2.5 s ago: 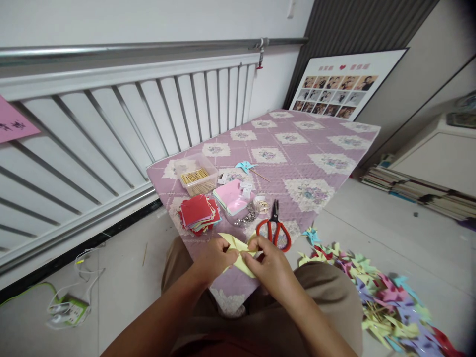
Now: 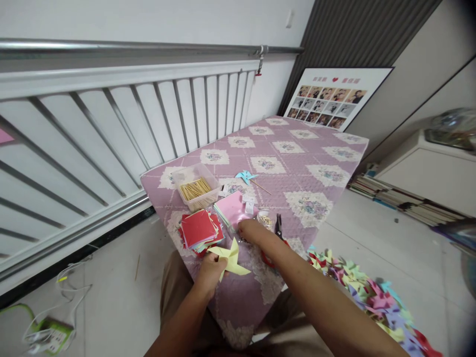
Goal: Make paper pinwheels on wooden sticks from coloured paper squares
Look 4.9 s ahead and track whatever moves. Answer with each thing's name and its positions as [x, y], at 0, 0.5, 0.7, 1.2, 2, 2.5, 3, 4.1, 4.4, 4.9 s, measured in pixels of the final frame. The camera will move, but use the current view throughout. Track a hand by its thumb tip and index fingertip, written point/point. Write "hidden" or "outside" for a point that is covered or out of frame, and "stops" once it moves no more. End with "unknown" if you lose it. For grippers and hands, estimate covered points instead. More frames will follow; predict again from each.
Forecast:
yellow paper pinwheel: [229, 260] [230, 259] [232, 259] [243, 258] [247, 257] [249, 258] [251, 258] [255, 263] [256, 266] [258, 269]
left hand: [227, 259]/[230, 257] [228, 258]/[230, 256] [229, 259]/[231, 259] [238, 262]/[240, 265] [244, 262]/[244, 268] [247, 262]/[248, 269] [249, 264]/[253, 270] [247, 267]/[252, 267] [246, 269]/[251, 267] [246, 272]/[249, 272]
right hand: [236, 231]/[236, 227] [249, 256]/[252, 262] [252, 267]/[258, 274] [253, 270]/[250, 275] [255, 266]/[251, 273] [259, 267]/[256, 270] [259, 266]/[257, 274] [256, 268]/[265, 259] [257, 273]/[251, 260] [257, 273]/[250, 264]

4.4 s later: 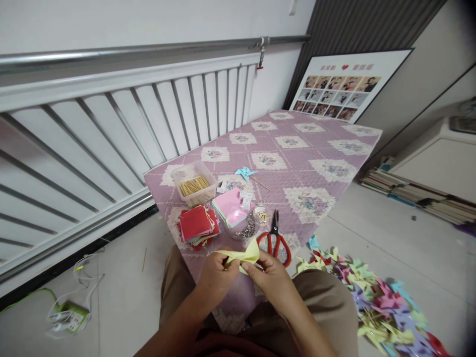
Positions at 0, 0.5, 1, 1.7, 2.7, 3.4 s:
yellow paper pinwheel: [243, 257] [245, 260] [246, 267] [246, 267] [241, 265] [223, 253]
left hand: [235, 260]/[241, 258] [234, 263]/[238, 263] [236, 270]/[238, 271] [237, 269]/[241, 272] [235, 269]/[239, 269] [223, 251]/[225, 252]
right hand: [241, 263]/[239, 252] [241, 263]/[237, 255] [243, 268]/[238, 263] [246, 268]/[239, 267] [238, 264]/[235, 263] [247, 247]/[243, 252]

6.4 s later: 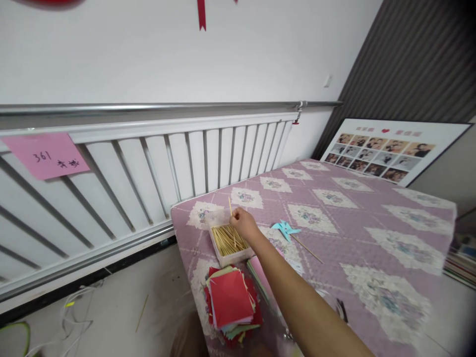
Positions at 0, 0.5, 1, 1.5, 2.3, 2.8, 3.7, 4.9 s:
wooden stick: [231, 208] [292, 312] outside outside outside outside outside outside
right hand: [229, 216]/[229, 217] [301, 326]/[302, 351] outside outside outside outside outside outside

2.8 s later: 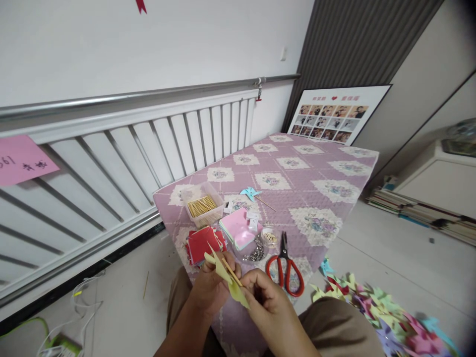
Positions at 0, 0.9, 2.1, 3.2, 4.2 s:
yellow paper pinwheel: [226, 274] [226, 273] [227, 277] [228, 277] [237, 260]
left hand: [226, 267]/[224, 272] [225, 266]/[222, 272] [226, 270]/[226, 274] [226, 270]/[223, 274] [237, 259]/[236, 257]
right hand: [239, 284]/[242, 296] [241, 287]/[241, 297] [236, 287]/[241, 296] [237, 287]/[240, 299] [238, 274]/[242, 281]

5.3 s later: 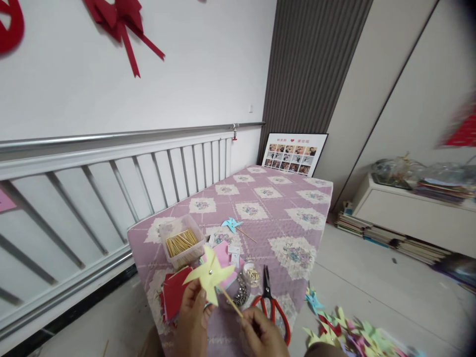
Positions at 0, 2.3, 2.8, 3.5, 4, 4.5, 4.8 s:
yellow paper pinwheel: [210, 274] hidden [237, 216] stops
wooden stick: [232, 303] hidden [249, 226] stops

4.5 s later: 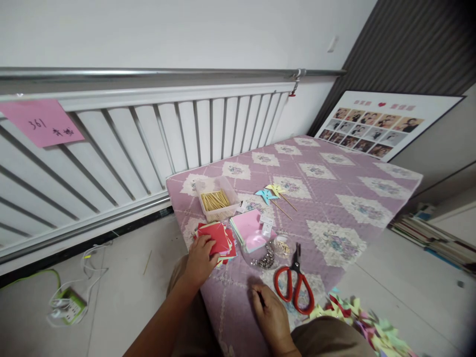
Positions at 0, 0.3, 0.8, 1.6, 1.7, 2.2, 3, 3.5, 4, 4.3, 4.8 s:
red paper square: [215, 237] [215, 237] [215, 237] [215, 237] [215, 237] [215, 239] [214, 234] [211, 230] [267, 305] [265, 301] [269, 290]
left hand: [215, 253]/[217, 243] [215, 252]/[216, 243] [214, 252]/[215, 243] [213, 253]/[215, 243] [214, 254]/[214, 243] [213, 253]/[214, 243] [207, 242]/[213, 240] [204, 234]/[209, 229] [243, 297]/[263, 297] [239, 296]/[261, 296] [245, 279]/[242, 261]
right hand: [254, 291]/[250, 290] [255, 291]/[251, 291] [255, 291]/[251, 291] [255, 291]/[251, 290] [254, 291]/[251, 290] [254, 291]/[250, 290] [256, 291]/[252, 291] [260, 294]/[254, 295] [269, 290]/[259, 285] [291, 287]/[264, 284] [281, 289]/[277, 283]

